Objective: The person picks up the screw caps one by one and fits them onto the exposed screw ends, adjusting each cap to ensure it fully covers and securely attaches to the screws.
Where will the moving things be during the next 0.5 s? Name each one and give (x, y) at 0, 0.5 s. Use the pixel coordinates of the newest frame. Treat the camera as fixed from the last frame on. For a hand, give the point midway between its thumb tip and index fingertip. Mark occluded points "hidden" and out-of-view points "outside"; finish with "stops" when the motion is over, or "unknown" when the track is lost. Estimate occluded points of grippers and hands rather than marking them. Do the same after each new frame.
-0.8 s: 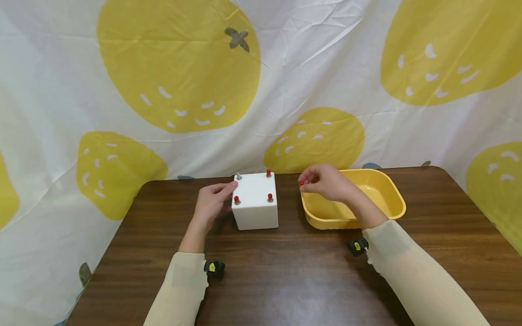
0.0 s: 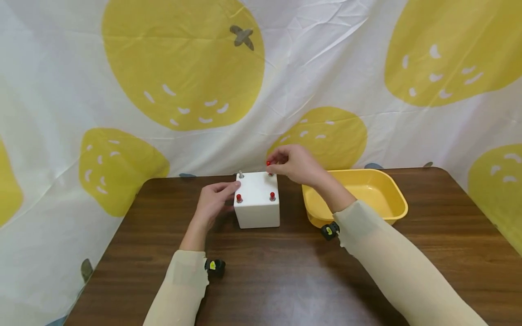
small red screw cap: (268, 163) (252, 161)
right hand: (270, 168) (253, 165)

